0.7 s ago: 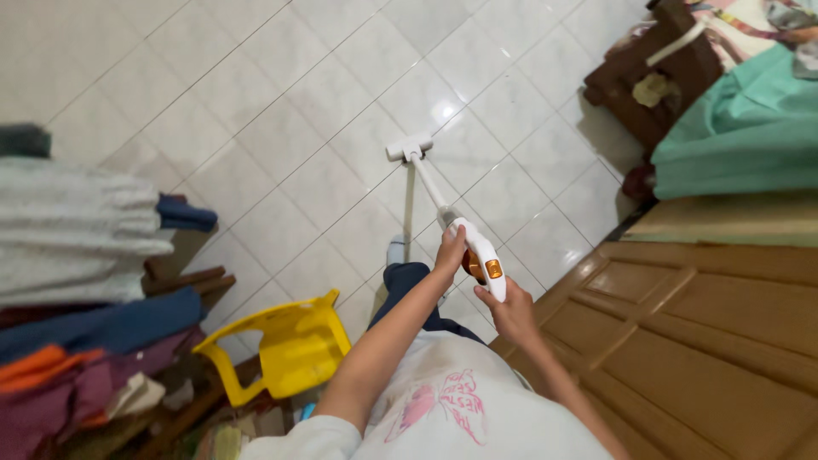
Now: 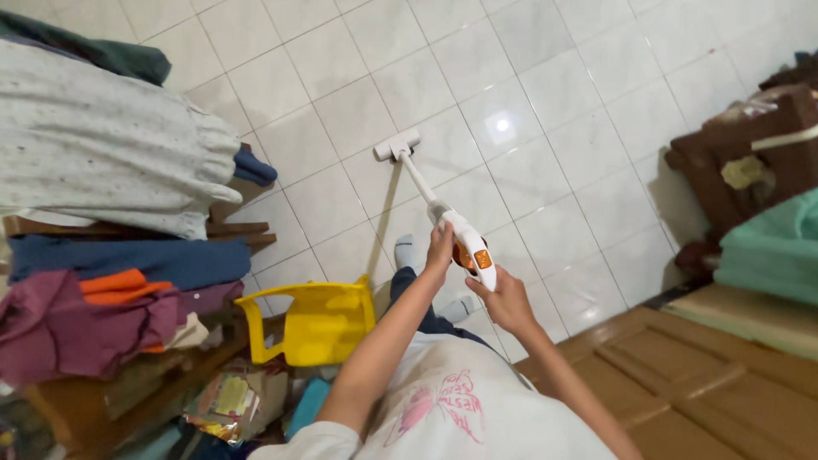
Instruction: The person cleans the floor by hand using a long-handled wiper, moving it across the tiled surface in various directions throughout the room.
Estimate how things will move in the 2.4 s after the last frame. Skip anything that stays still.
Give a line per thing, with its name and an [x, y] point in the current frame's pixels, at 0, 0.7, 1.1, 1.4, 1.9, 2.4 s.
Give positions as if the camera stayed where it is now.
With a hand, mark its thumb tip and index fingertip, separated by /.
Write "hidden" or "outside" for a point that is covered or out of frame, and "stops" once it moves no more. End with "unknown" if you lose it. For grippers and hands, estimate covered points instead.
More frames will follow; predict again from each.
white stick vacuum with orange accents: [437, 208] [407, 158] [438, 208] [461, 250] [453, 258] [413, 201]
left hand: [449, 223]/[440, 225] [427, 172]/[419, 179] [455, 222]/[446, 224] [476, 255]/[466, 251] [470, 263]/[461, 259] [434, 217]/[428, 218]
right hand: [469, 279]/[477, 276] [437, 208]/[451, 212] [478, 280]/[493, 277] [512, 329]/[519, 317] [501, 338]/[507, 326] [453, 271]/[460, 262]

